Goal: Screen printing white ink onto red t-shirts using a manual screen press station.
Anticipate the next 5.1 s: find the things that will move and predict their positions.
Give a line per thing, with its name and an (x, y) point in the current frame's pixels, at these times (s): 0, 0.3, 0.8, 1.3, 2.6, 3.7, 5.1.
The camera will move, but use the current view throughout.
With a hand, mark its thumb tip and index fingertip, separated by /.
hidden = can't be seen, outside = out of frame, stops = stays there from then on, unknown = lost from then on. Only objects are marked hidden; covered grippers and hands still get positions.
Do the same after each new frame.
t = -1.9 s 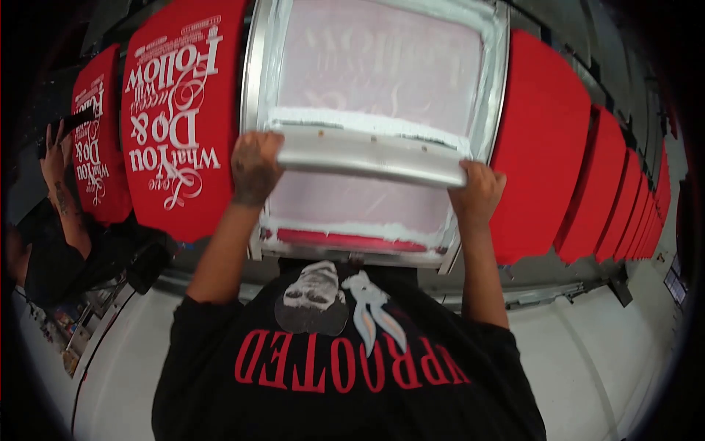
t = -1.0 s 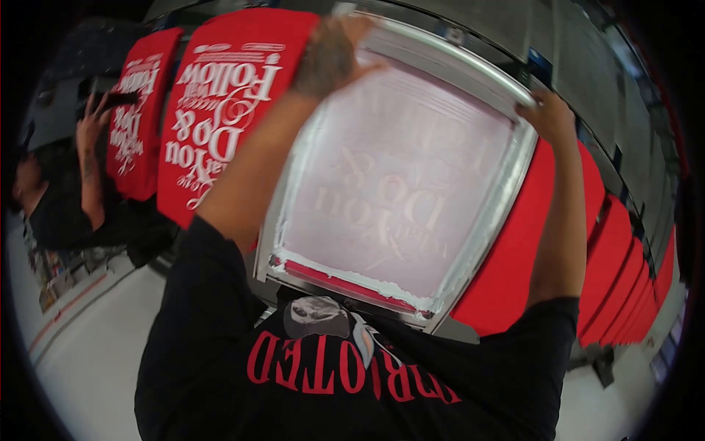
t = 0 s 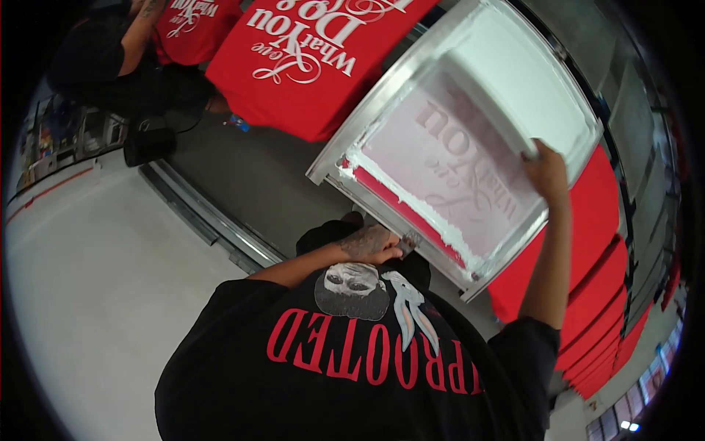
metal-handled squeegee: (498, 108) (409, 214) (544, 196) (548, 231) (534, 249) (540, 163) (450, 272)
aluminum-framed printing screen: (468, 143) (467, 139) (465, 149) (469, 162) (475, 185) (471, 190) (474, 198)
left hand: (400, 255)/(386, 252) (400, 250)/(386, 247) (358, 136)/(342, 122) (353, 168)/(339, 178) (388, 204)/(379, 196) (419, 293)/(417, 287) (411, 228)/(415, 223)
right hand: (527, 158)/(529, 143) (444, 250)/(447, 229) (533, 216)/(536, 217) (549, 243)/(537, 237) (533, 264)/(526, 257) (549, 182)/(551, 173) (479, 302)/(487, 298)

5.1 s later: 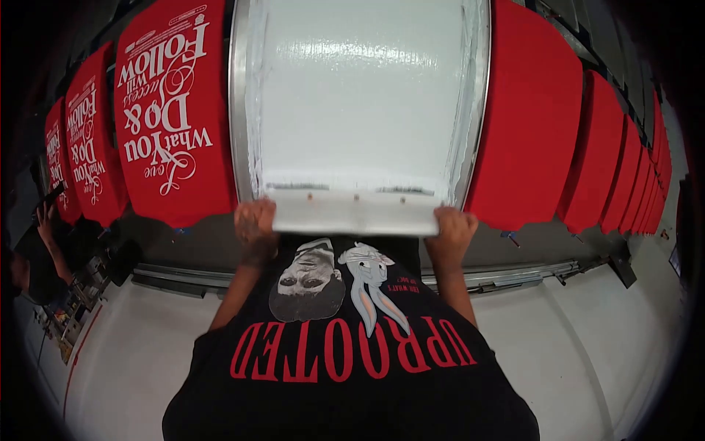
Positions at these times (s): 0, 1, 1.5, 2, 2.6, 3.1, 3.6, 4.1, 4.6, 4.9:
metal-handled squeegee: (356, 213) (353, 222) (359, 147) (404, 6) (354, 222) (371, 25) outside outside (349, 46) (349, 214)
left hand: (272, 204)/(270, 198) (267, 218)/(265, 210) (266, 145)/(265, 138) outside (272, 228)/(272, 217) (277, 28)/(271, 17) outside (347, 238)/(333, 242) (358, 245)/(346, 247) (361, 238)/(351, 243)
right hand: (437, 216)/(440, 206) (443, 227)/(443, 214) (451, 160)/(455, 152) (471, 11)/outside (433, 229)/(439, 221) (460, 55)/(468, 43) outside outside (405, 60)/(399, 44) (393, 222)/(381, 205)

